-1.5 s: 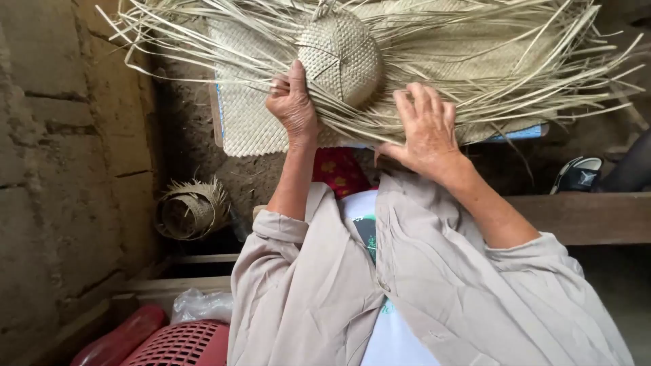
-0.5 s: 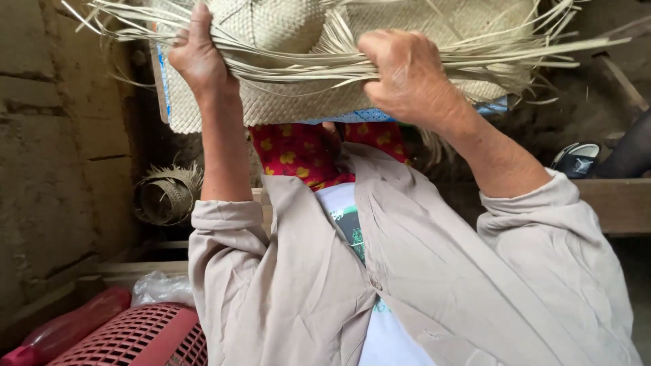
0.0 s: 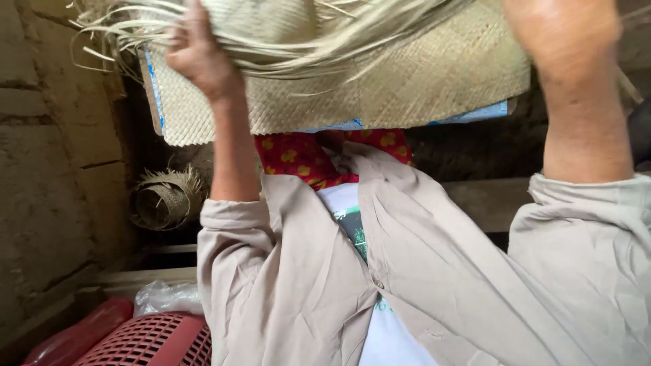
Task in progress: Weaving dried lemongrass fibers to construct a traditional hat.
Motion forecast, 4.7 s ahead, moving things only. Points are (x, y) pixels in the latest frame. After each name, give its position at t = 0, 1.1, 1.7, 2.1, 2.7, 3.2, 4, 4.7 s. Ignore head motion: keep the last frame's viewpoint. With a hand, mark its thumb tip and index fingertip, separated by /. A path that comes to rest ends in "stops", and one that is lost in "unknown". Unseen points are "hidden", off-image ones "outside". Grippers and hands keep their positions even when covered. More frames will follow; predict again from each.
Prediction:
partly woven straw hat with loose fibers: (267, 20) (296, 30) (299, 34) (295, 31) (294, 36) (294, 25) (285, 26) (283, 25)
yellowish woven straw mat: (442, 69) (442, 69) (442, 69) (442, 69) (430, 74) (443, 81) (443, 81) (450, 77)
left hand: (198, 5)/(206, 27) (241, 16)/(242, 49) (245, 22)/(243, 56) (243, 20)/(249, 56) (245, 30)/(252, 66) (244, 25)/(252, 51) (234, 37)/(233, 47) (233, 39)/(233, 48)
right hand: (517, 14)/(518, 28) (339, 125)/(344, 99) (317, 134)/(323, 98) (333, 101)/(330, 107) (329, 120)/(329, 131) (338, 148)/(340, 132) (434, 119)/(439, 100) (451, 107)/(442, 110)

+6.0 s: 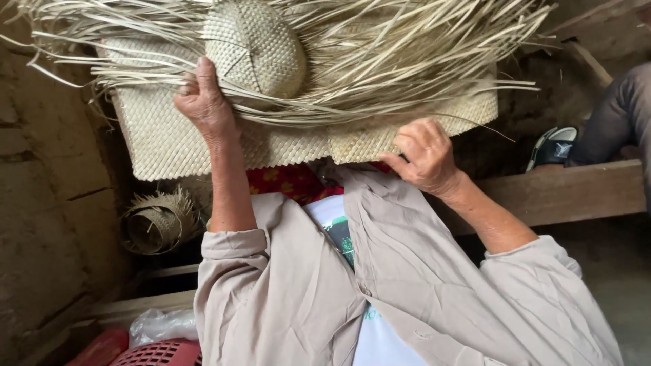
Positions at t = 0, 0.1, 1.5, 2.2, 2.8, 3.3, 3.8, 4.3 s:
partly woven straw hat with loose fibers: (255, 53) (257, 53) (323, 60) (316, 56) (316, 61) (314, 82) (325, 65) (316, 69)
yellowish woven straw mat: (412, 104) (411, 103) (375, 65) stops
left hand: (204, 61)/(203, 99) (210, 64)/(211, 92) (282, 81)/(302, 87) (309, 96)/(299, 91) (312, 100)/(293, 93) (300, 87)/(300, 96) (282, 89)/(298, 102) (278, 147)/(273, 137)
right hand: (377, 154)/(398, 145) (370, 152)/(385, 145) (328, 124)/(335, 127) (297, 99)/(286, 97) (303, 104)/(282, 98) (260, 201)/(256, 203) (319, 117)/(333, 131) (317, 124)/(327, 136)

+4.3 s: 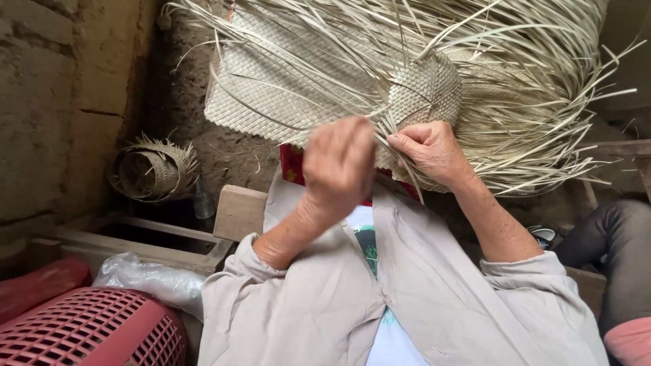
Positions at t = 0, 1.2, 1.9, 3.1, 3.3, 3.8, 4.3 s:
partly woven straw hat with loose fibers: (424, 91) (421, 90) (426, 94) (425, 76) (423, 75) (425, 75) (426, 81)
left hand: (376, 143)/(374, 132) (372, 134)/(371, 131) (379, 132)/(381, 127) (375, 132)/(378, 130) (376, 124)/(363, 132) (374, 128)/(380, 138) (378, 120)/(378, 128)
right hand: (387, 138)/(391, 152) (392, 130)/(391, 139) (389, 167)/(387, 137) (369, 120)/(372, 122) (369, 122)/(369, 122) (361, 118)/(366, 116) (383, 140)/(377, 133)

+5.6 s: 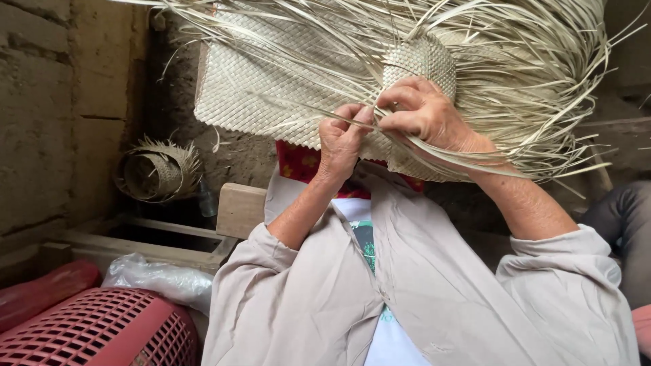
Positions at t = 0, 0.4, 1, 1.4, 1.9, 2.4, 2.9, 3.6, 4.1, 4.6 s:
left hand: (368, 110)/(372, 115) (372, 112)/(371, 113) (367, 110)/(370, 107) (375, 112)/(377, 112) (373, 113)/(374, 122) (377, 114)/(378, 114) (376, 117)/(373, 127) (378, 115)/(379, 115) (377, 112)/(378, 118) (388, 115)/(386, 118)
right hand: (379, 130)/(371, 120) (355, 121)/(365, 111) (367, 113)/(370, 110) (383, 119)/(379, 106) (365, 108)/(366, 106) (384, 122)/(378, 117) (366, 113)/(368, 107) (379, 107)/(381, 104) (365, 112)/(374, 106) (392, 113)/(387, 108)

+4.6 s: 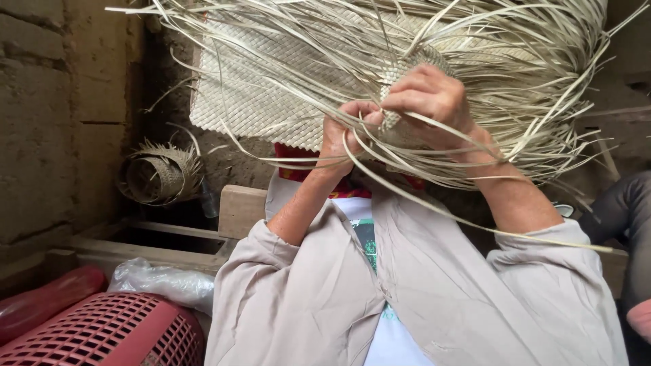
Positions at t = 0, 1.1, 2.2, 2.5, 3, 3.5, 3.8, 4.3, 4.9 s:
partly woven straw hat with loose fibers: (415, 69) (408, 82) (399, 95) (396, 93) (397, 96) (401, 94) (402, 91) (400, 79) (409, 100)
left hand: (383, 114)/(381, 117) (372, 97)/(369, 102) (358, 102)/(357, 113) (354, 105)/(357, 106) (185, 39)/(202, 47) (360, 111)/(365, 121) (373, 106)/(367, 104) (373, 109)/(363, 102) (363, 97)/(357, 117)
right hand: (385, 113)/(380, 108) (334, 147)/(346, 104) (448, 176)/(451, 172) (397, 142)/(417, 137) (408, 140)/(425, 152) (409, 144)/(415, 150) (398, 142)/(407, 141) (368, 106)/(364, 107) (301, 225)/(299, 224)

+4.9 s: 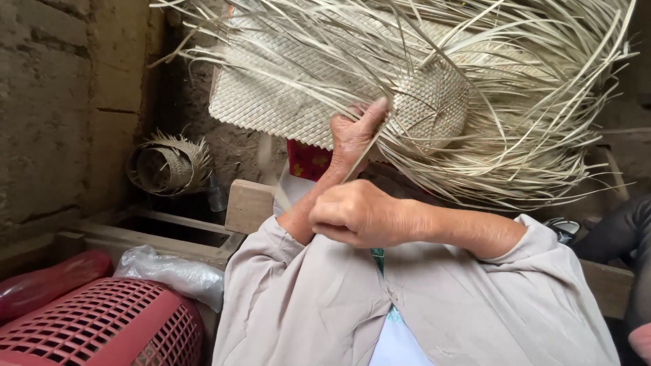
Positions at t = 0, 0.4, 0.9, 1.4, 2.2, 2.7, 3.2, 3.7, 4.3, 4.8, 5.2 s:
partly woven straw hat with loose fibers: (429, 104) (422, 104) (426, 104) (426, 105) (423, 101) (425, 81) (430, 83) stops
left hand: (381, 99)/(373, 119) (393, 184)/(389, 189) (372, 132)/(369, 134) (373, 137)/(375, 141) (374, 137)/(375, 145) (369, 136)/(372, 138) (371, 133)/(380, 134) (377, 120)/(380, 125) (378, 121)/(377, 118) (376, 115)/(381, 117) (381, 121)/(382, 121)
right hand: (314, 221)/(312, 220) (400, 171)/(393, 157) (390, 161)/(384, 137) (399, 158)/(403, 134) (438, 115)/(442, 70) (359, 125)/(372, 132) (366, 121)/(363, 117) (382, 134)/(378, 135) (373, 115)/(374, 114) (390, 136)/(388, 135) (386, 120)/(389, 121)

